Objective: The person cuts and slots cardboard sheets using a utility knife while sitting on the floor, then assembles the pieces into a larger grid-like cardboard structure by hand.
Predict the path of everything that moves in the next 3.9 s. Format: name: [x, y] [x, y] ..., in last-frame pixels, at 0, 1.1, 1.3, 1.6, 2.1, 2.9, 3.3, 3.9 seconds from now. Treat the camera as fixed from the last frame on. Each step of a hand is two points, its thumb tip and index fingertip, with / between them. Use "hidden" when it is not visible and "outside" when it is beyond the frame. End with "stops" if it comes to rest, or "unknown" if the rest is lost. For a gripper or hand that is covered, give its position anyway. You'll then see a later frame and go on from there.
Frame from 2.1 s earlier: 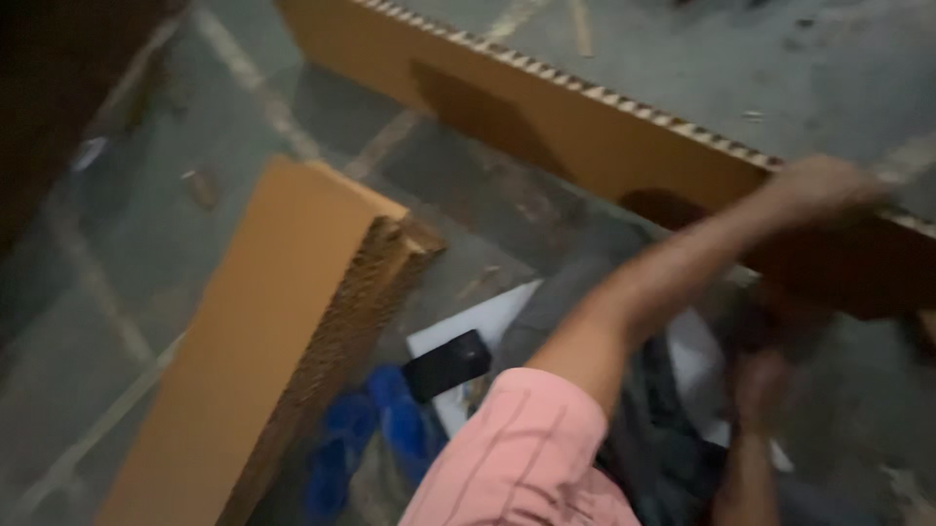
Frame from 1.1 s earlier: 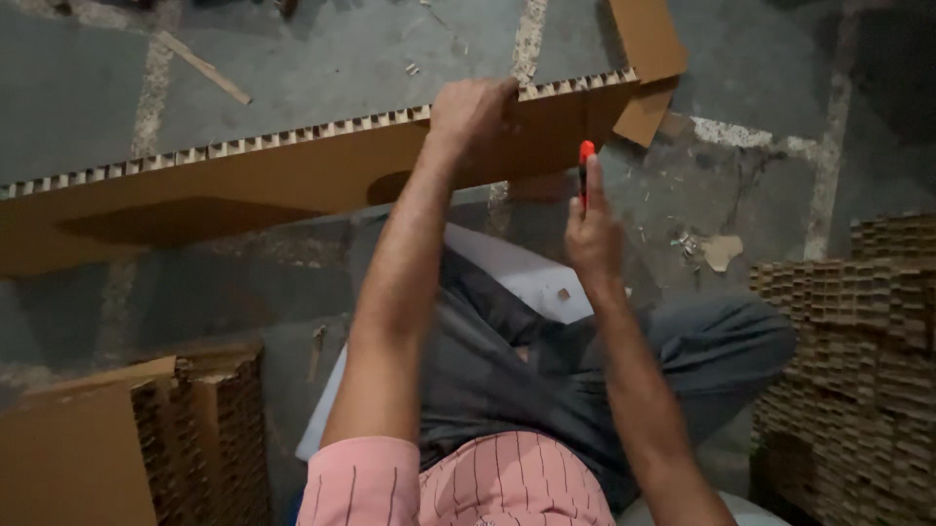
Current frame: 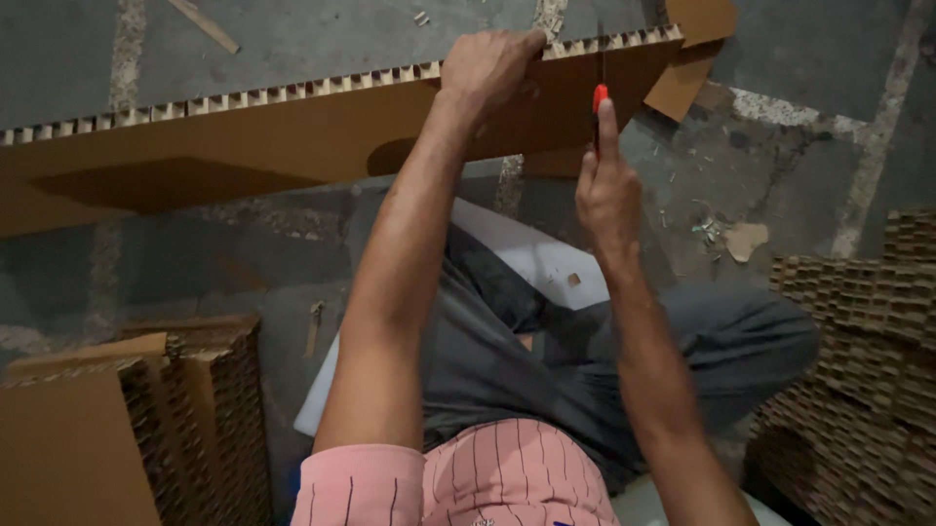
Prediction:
long honeycomb cardboard strip: [336, 131] [214, 186] [218, 160] [233, 115] [214, 149] [263, 149] [271, 141] [281, 130]
orange utility knife: [601, 110] [571, 182] [568, 181] [584, 133] [534, 155] [550, 111] [549, 87] [537, 143]
flat cardboard rectangle: [553, 162] [553, 162] [541, 150] [524, 114] [499, 158] stops
left hand: [533, 81]/[531, 49] [394, 123]/[380, 107] [404, 98]/[390, 83] [448, 27]/[440, 7] [405, 73]/[396, 62] [463, 84]/[455, 57] [463, 77]/[457, 52] [469, 63]/[464, 46]
right hand: [589, 151]/[613, 99] [576, 209]/[578, 168] [570, 211]/[575, 173] [579, 164]/[592, 120] [552, 182]/[530, 142] [544, 159]/[557, 100] [542, 138]/[558, 78] [537, 175]/[539, 124]

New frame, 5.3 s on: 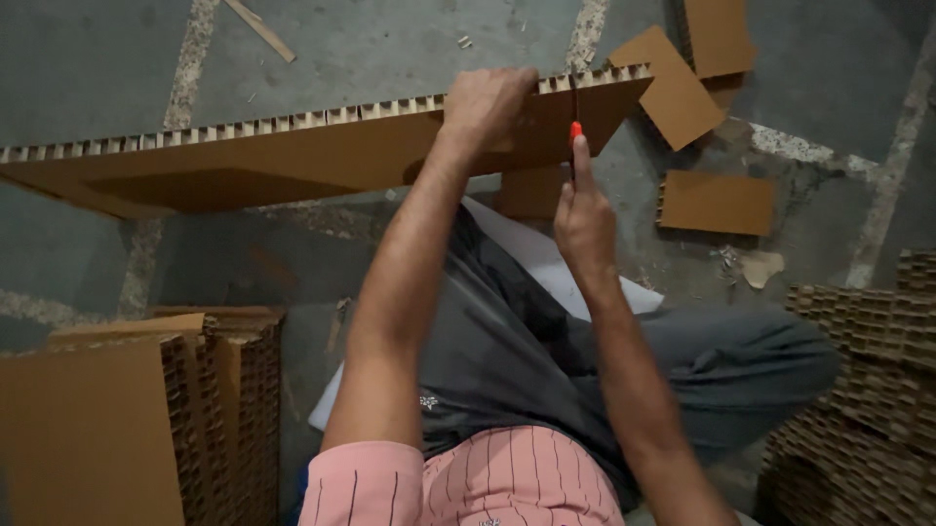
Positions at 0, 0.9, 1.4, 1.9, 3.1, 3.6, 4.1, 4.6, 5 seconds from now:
long honeycomb cardboard strip: [322, 153] [284, 162] [344, 153] [347, 156] [342, 154] [348, 155] [300, 171] [384, 150] [383, 150]
orange utility knife: [576, 139] [590, 183] [596, 167] [571, 153] [573, 144] [558, 173] [614, 199] [584, 154] [570, 140]
small cardboard rectangle: hidden [623, 209] [646, 215] stops
small cardboard rectangle: hidden hidden hidden hidden hidden hidden [703, 107] [739, 148] [774, 188]
left hand: [527, 117]/[523, 89] [500, 114]/[506, 82] [516, 119]/[515, 95] [526, 118]/[520, 90] [527, 109]/[524, 85] [518, 103]/[528, 77] [487, 127]/[484, 100] [513, 119]/[515, 92] [515, 114]/[514, 89]
right hand: [567, 184]/[586, 132] [593, 203]/[605, 169] [583, 202]/[612, 156] [563, 194]/[580, 144] [563, 185]/[584, 135] [556, 214]/[561, 165] [603, 220]/[625, 178] [572, 196]/[597, 148] [561, 186]/[579, 132]

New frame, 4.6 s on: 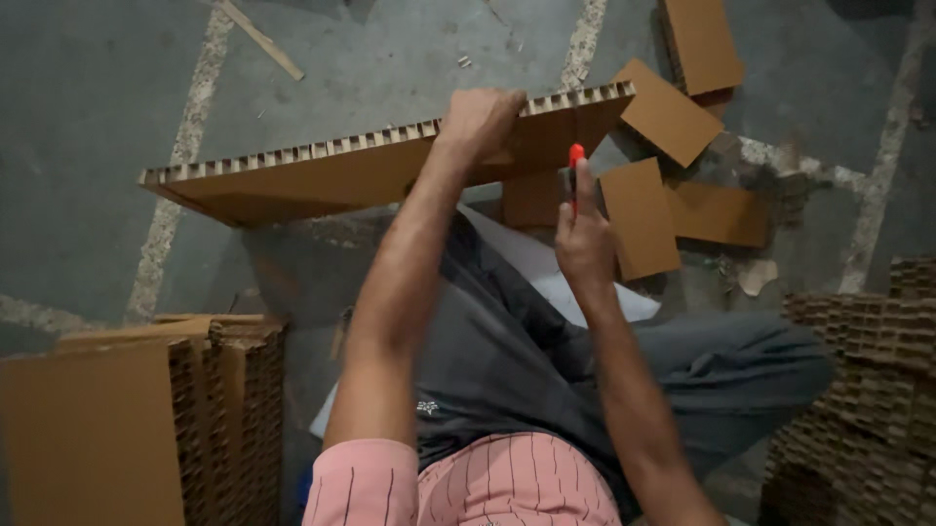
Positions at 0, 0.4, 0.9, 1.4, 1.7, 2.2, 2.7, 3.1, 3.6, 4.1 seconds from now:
long honeycomb cardboard strip: [388, 165] [387, 165] [388, 161] [347, 178] [329, 186] [408, 160] [418, 162] [422, 157] [383, 174] [450, 150]
orange utility knife: [576, 165] [562, 152] [547, 199] [538, 215] [565, 202] [595, 181] [562, 165] [563, 154] [564, 210] [607, 192]
small cardboard rectangle: [725, 156] [761, 190] stops
small cardboard rectangle: hidden hidden hidden [583, 135] [630, 158] [700, 205] stops
small cardboard rectangle: hidden hidden hidden hidden hidden hidden hidden hidden [594, 109] [657, 54]
left hand: [509, 134]/[510, 109] [511, 130]/[509, 107] [507, 127]/[510, 103] [503, 129]/[500, 110] [484, 135]/[480, 118] [503, 136]/[509, 113] [515, 109]/[517, 103] [510, 129]/[522, 98] [510, 137]/[514, 102] [501, 134]/[506, 115]
right hand: [567, 205]/[589, 159] [555, 195]/[570, 143] [547, 227]/[552, 177] [540, 237]/[540, 200] [574, 228]/[585, 187] [580, 212]/[609, 171] [557, 207]/[570, 157] [561, 201]/[571, 156] [570, 233]/[582, 188] [591, 218]/[623, 176]

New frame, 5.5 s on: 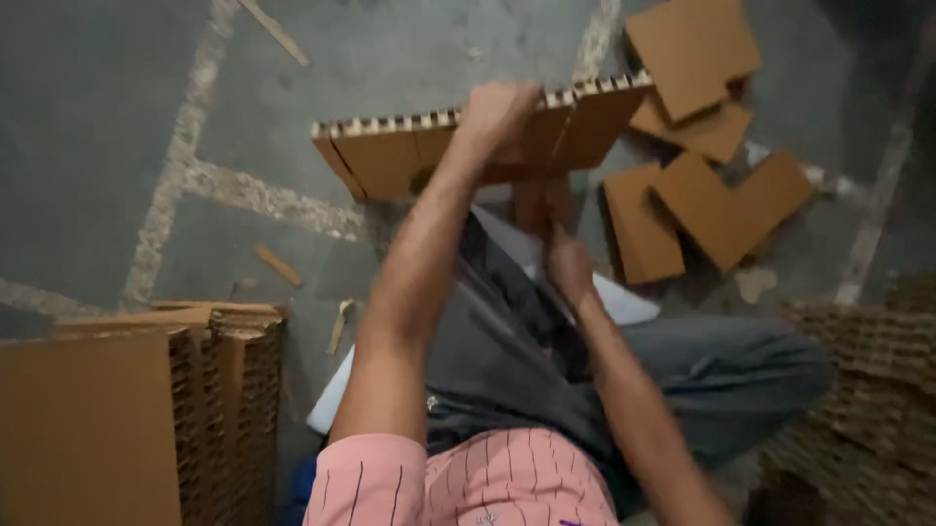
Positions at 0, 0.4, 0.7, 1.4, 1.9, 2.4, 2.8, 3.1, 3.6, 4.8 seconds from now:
long honeycomb cardboard strip: [439, 150] [483, 153] [512, 141] [514, 136] [478, 139] [569, 150] [562, 144] [560, 141] [560, 140] [566, 135]
orange utility knife: [551, 216] [651, 202] [661, 219] [573, 156] [544, 213] [648, 220] [598, 190] [587, 168] [588, 147] [591, 147]
small cardboard rectangle: [600, 127] [738, 73] [798, 83] stops
small cardboard rectangle: hidden hidden hidden hidden [593, 126] [698, 82] [692, 138] stops
left hand: [518, 121]/[527, 92] [587, 145]/[579, 113] [522, 133]/[519, 119] [522, 131]/[522, 105] [519, 123]/[519, 102] [561, 130]/[558, 115] [518, 133]/[516, 118] [520, 130]/[520, 113] [524, 127]/[521, 110] [523, 128]/[524, 103]
right hand: [552, 238]/[556, 198] [626, 226]/[666, 191] [632, 239]/[676, 204] [565, 200]/[582, 150] [540, 234]/[546, 193] [624, 239]/[665, 203] [586, 224]/[615, 181] [574, 210]/[596, 163] [576, 186]/[598, 136] [578, 188]/[600, 140]

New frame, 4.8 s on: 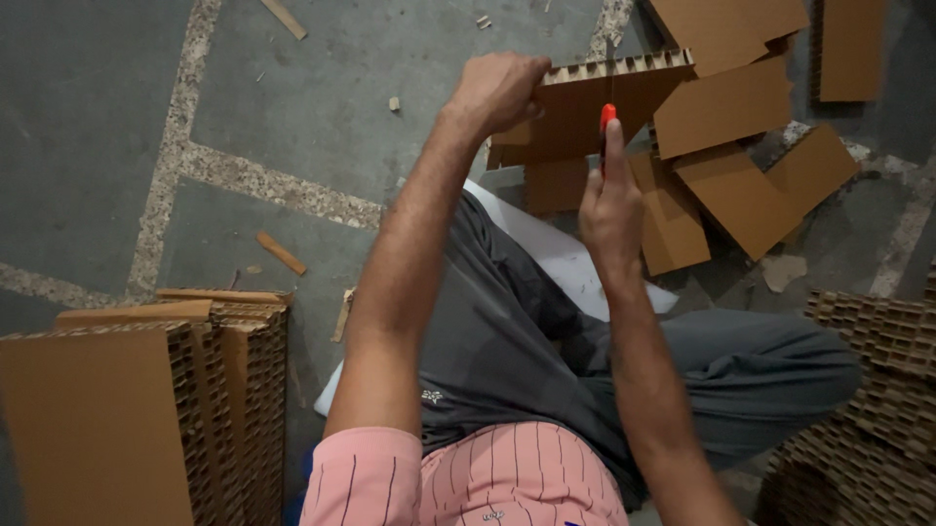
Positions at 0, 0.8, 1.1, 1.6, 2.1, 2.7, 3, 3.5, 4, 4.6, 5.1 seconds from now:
long honeycomb cardboard strip: [582, 113] [584, 109] [544, 120] [583, 120] [602, 209] [587, 161] [571, 143] [575, 144] [569, 143] [551, 152] [480, 100]
orange utility knife: [608, 126] [607, 129] [571, 199] [661, 208] [668, 215] [659, 196] [624, 186] [608, 158] [606, 144] [598, 207] [610, 278]
left hand: [535, 106]/[536, 77] [537, 100]/[536, 74] [536, 94]/[537, 67] [525, 161]/[518, 136] [548, 213]/[505, 154] [573, 147]/[583, 126] [565, 126]/[569, 106] [566, 126]/[573, 98] [562, 120]/[570, 96] [535, 139]/[537, 103] [428, 109]/[446, 87]
right hand: [595, 172]/[618, 118] [591, 182]/[609, 129] [570, 224]/[578, 175] [631, 218]/[643, 206] [624, 233]/[638, 230] [627, 224]/[640, 200] [617, 226]/[651, 185] [605, 207]/[626, 159] [599, 187]/[623, 145] [594, 241]/[613, 200] [594, 211]/[612, 192]

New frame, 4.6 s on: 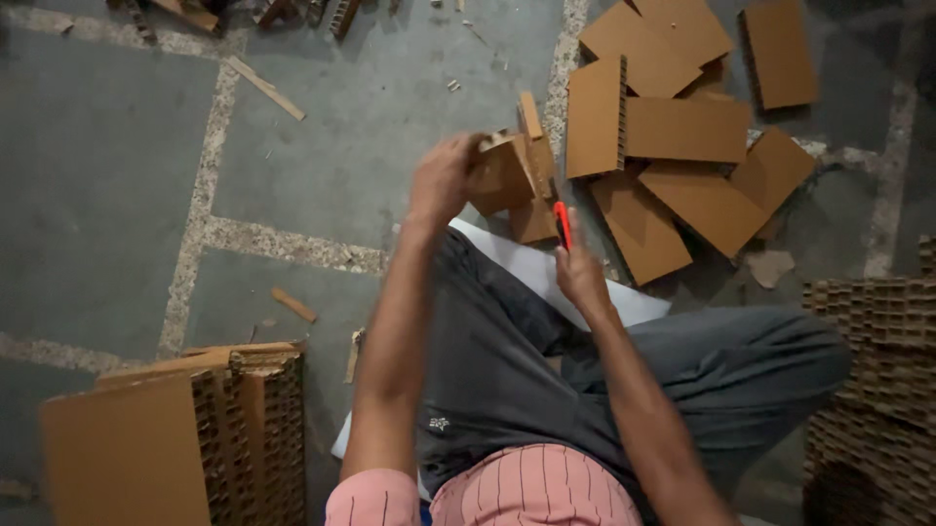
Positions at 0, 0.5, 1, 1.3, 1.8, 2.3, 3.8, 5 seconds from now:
long honeycomb cardboard strip: [499, 175] [436, 142] [447, 138] [446, 127] [630, 218] [536, 214] [549, 159] [560, 159]
orange utility knife: [562, 224] [587, 291] stops
small cardboard rectangle: [595, 117] [595, 117] [595, 117] [595, 117] [595, 117] [669, 141] hidden hidden
thin cardboard offcut: [535, 139] [527, 144] [519, 118] hidden hidden hidden hidden hidden
left hand: [483, 166]/[480, 136] [392, 156]/[405, 136] [412, 148]/[428, 139] [416, 154]/[425, 140] [557, 154]/[563, 141] [563, 195]/[552, 183] [545, 160]/[530, 140] [556, 158]/[537, 134]
right hand: [560, 253]/[570, 214] [553, 225]/[567, 207] [537, 149]/[551, 137] outside [648, 232]/[662, 212] [667, 177]/[690, 181] [825, 174]/[873, 142] outside

